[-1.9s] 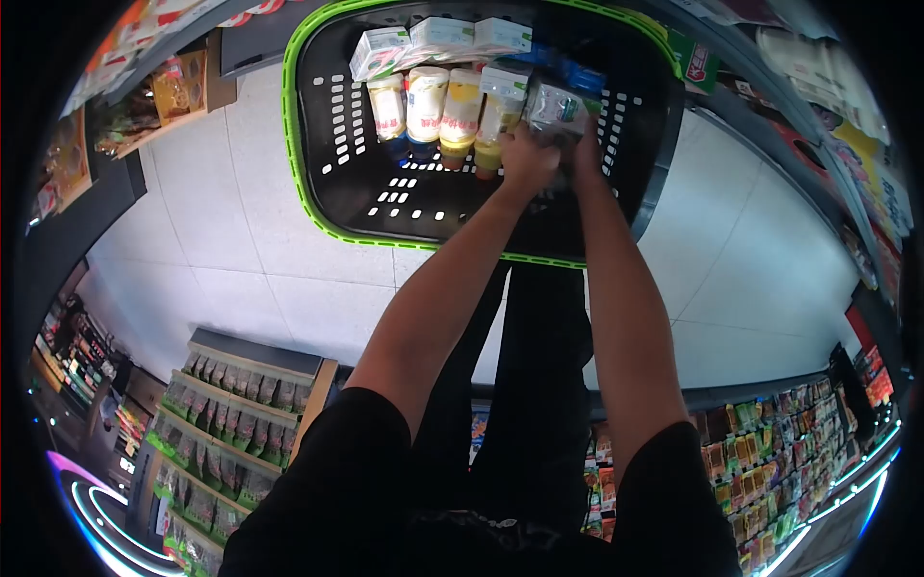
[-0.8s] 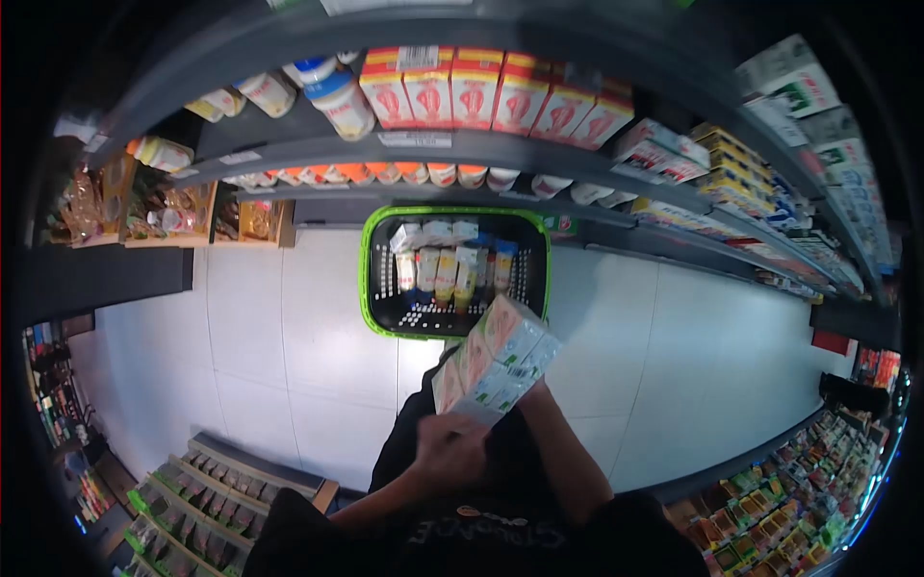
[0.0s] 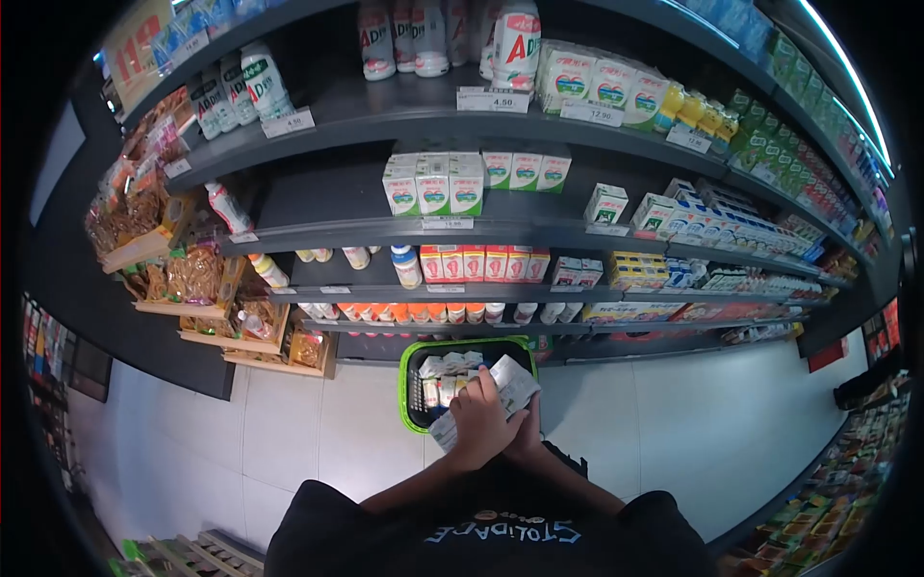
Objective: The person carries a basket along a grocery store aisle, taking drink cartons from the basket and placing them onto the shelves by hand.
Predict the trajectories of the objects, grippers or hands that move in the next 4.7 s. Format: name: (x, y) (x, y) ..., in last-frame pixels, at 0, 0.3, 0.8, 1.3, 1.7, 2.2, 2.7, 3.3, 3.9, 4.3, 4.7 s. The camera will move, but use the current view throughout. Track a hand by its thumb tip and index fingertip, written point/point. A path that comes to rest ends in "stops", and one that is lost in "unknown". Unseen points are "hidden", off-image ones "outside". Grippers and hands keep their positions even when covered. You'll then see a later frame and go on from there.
shrink-wrapped multipack of white and green cartons: (487, 402) (486, 371) (544, 266) (566, 176) (563, 176) (550, 183) (537, 180) (530, 183) stops
left hand: (521, 414)/(481, 368) (524, 389)/(491, 329) (552, 296)/(564, 228) (554, 204)/(592, 158) (556, 200)/(584, 157) (534, 198)/(545, 157) (441, 177)/(399, 161) (431, 168)/(408, 160) (442, 167)/(403, 156) (431, 339)/(407, 328) (405, 526)/(408, 541)
right hand: (540, 391)/(498, 382) (551, 361)/(504, 345) (586, 289)/(539, 290) (625, 286)/(601, 293) (631, 276)/(614, 287) (587, 202)/(586, 185) (528, 185)/(549, 145) (521, 182)/(540, 151) (527, 177)/(540, 154) (544, 312)/(550, 308) (581, 482)/(579, 487)

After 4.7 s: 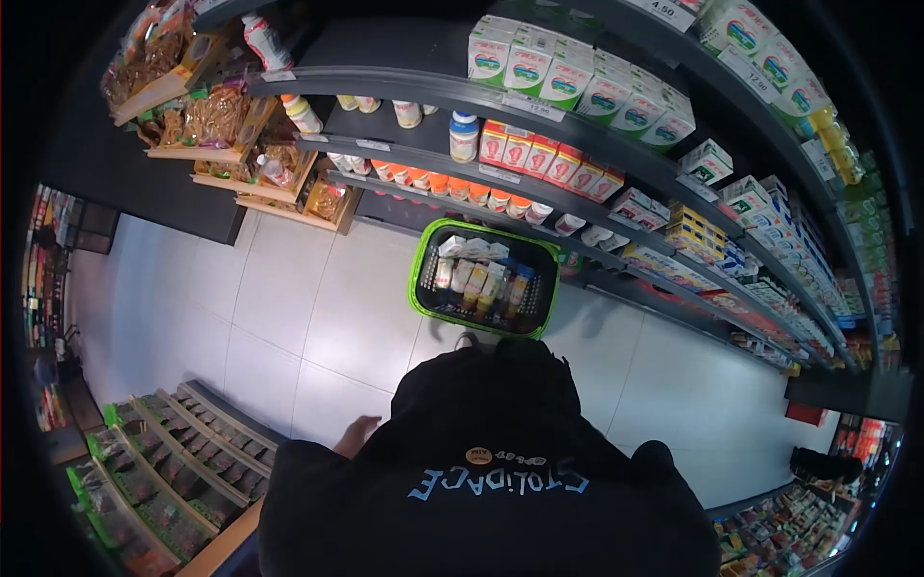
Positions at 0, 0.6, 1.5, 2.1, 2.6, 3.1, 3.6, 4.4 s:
white and green drink carton: (452, 247) (452, 247) (452, 247) (452, 247) (455, 247) (443, 266) (456, 290) (467, 313)
left hand: (382, 412)/(380, 427) (449, 328)/(442, 332) (425, 271)/(412, 274) (430, 264)/(417, 257) (459, 248)/(450, 239) (455, 260)/(440, 256) (463, 273)/(456, 268) (469, 283)/(472, 292)
right hand: (562, 417)/(559, 421) (548, 374)/(550, 386) (547, 276)/(555, 288) (543, 284)/(557, 291) (544, 285)/(557, 292) (544, 285)/(556, 292) (543, 283)/(569, 288) (476, 284)/(469, 294)

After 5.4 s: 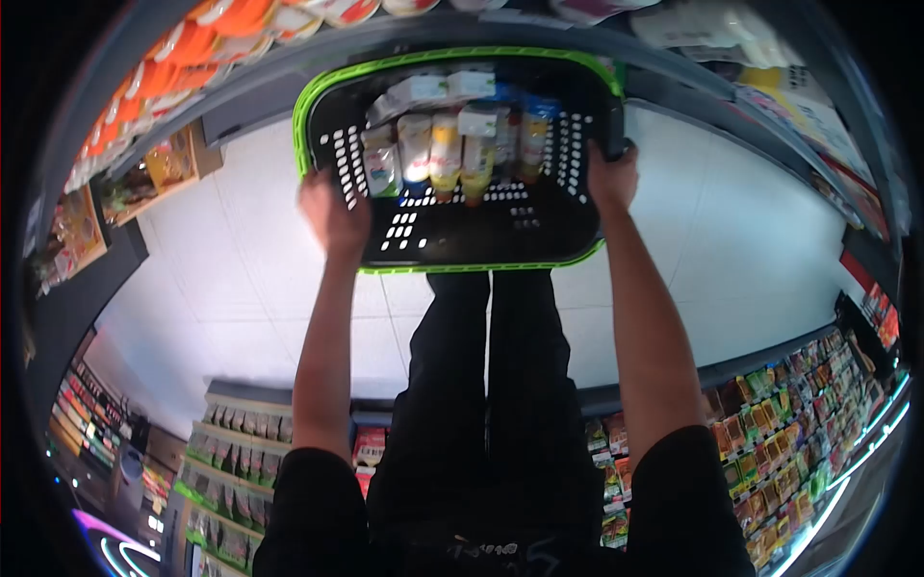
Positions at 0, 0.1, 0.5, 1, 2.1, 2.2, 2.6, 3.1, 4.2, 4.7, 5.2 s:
black shopping basket with green rim: (462, 159) (463, 160) (464, 156) (473, 148) (477, 139) (474, 139) (470, 140) (472, 139) (481, 133) (482, 135) (486, 116)
white and green drink carton: (478, 140) (478, 140) (478, 140) (478, 140) (478, 140) (478, 140) (478, 140) (478, 140) (486, 118) (485, 127) (507, 179)
left hand: (353, 188)/(328, 166) (327, 198)/(292, 188) (337, 188)/(326, 196) (353, 174)/(337, 187) (368, 163)/(352, 174) (368, 162)/(352, 172) (373, 159)/(356, 170) (378, 157)/(358, 167) (517, 100)/(476, 96) (499, 119)/(486, 90) (501, 163)/(524, 106)
right hand: (594, 144)/(626, 145) (598, 145)/(629, 144) (596, 141)/(625, 138) (598, 132)/(623, 133) (593, 115)/(615, 116) (587, 113)/(610, 115) (579, 105)/(601, 106) (578, 103)/(601, 104) (588, 99)/(607, 95) (584, 99)/(617, 91) (568, 112)/(508, 153)

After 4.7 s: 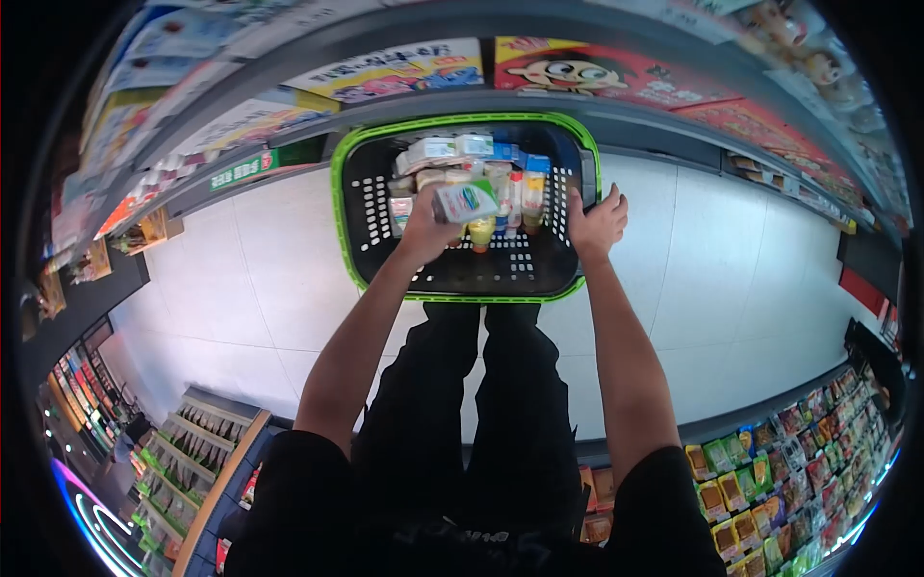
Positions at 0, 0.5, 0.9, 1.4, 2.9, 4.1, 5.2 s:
white and green drink carton: (468, 201) (446, 323) (447, 410) outside (269, 483) hidden hidden
left hand: (461, 225)/(450, 187) (389, 382)/(408, 339) (359, 529)/(366, 524) unknown
right hand: (572, 194)/(616, 185) (466, 337)/(409, 354) (485, 499)/(388, 480) unknown

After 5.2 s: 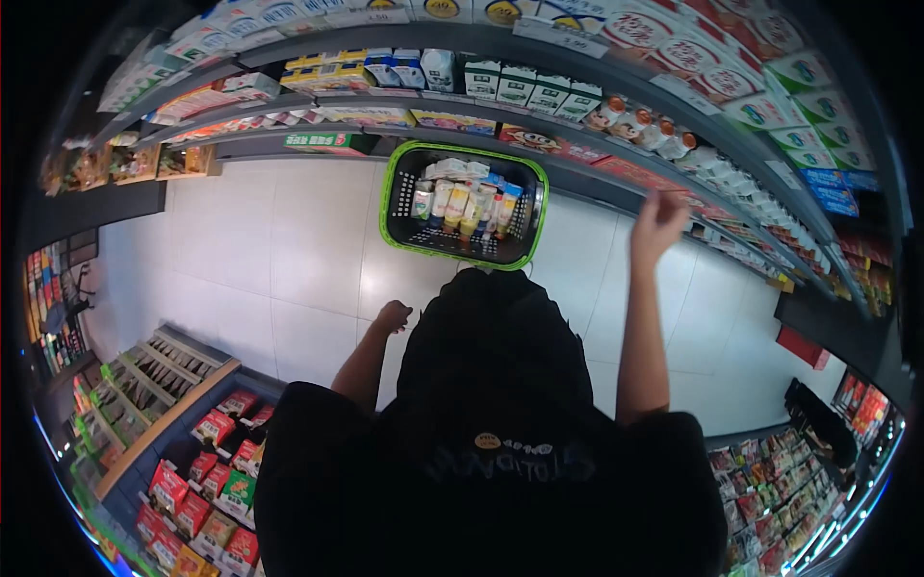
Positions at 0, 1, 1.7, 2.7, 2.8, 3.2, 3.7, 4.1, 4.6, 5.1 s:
left hand: (410, 308)/(406, 320) (402, 221)/(379, 215) (399, 214)/(390, 214) (411, 233)/(399, 223) (410, 238)/(398, 230) (395, 254)/(387, 264) (388, 299)/(385, 306) (378, 294)/(376, 301) (393, 305)/(390, 317) (425, 280)/(418, 287)
right hand: (649, 197)/(661, 196) (528, 213)/(545, 208) (534, 213)/(545, 207) (525, 287)/(534, 285) (523, 313)/(519, 312) (541, 297)/(540, 300) (545, 289)/(547, 292) (554, 311)/(553, 316) (550, 317)/(548, 322) (537, 321)/(538, 328)

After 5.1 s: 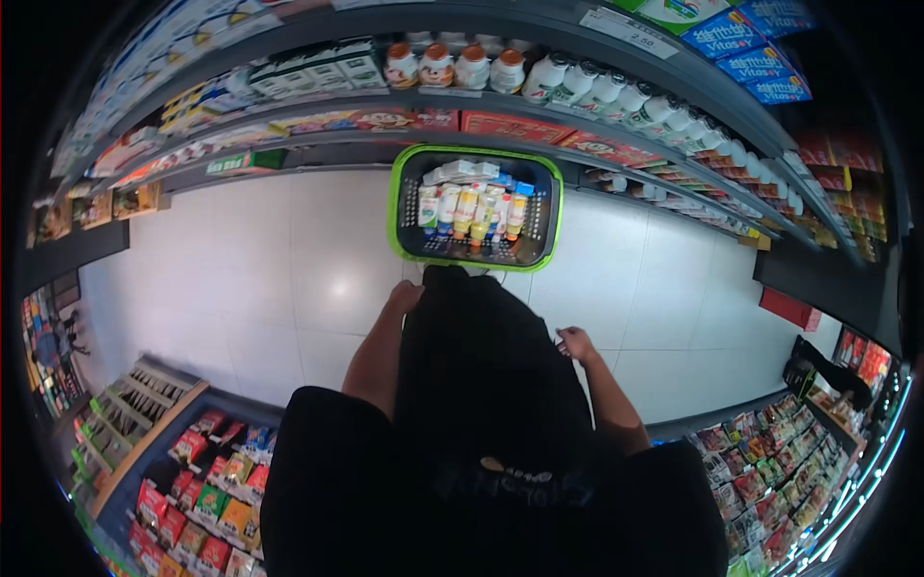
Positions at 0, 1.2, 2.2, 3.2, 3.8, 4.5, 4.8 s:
white and green drink carton: (459, 169) (464, 168) (460, 190) (514, 311) (514, 314) (655, 22) outside
left hand: (425, 290)/(416, 299) (465, 160)/(454, 163) (466, 190)/(447, 182) (525, 313)/(521, 281) (529, 309)/(533, 286) (375, 223)/(380, 237) (357, 308)/(359, 313)
right hand: (556, 328)/(557, 336) (519, 336)/(516, 342) (503, 326)/(501, 331) (510, 339)/(527, 308) (526, 318)/(538, 296) (678, 55)/(714, 17) outside

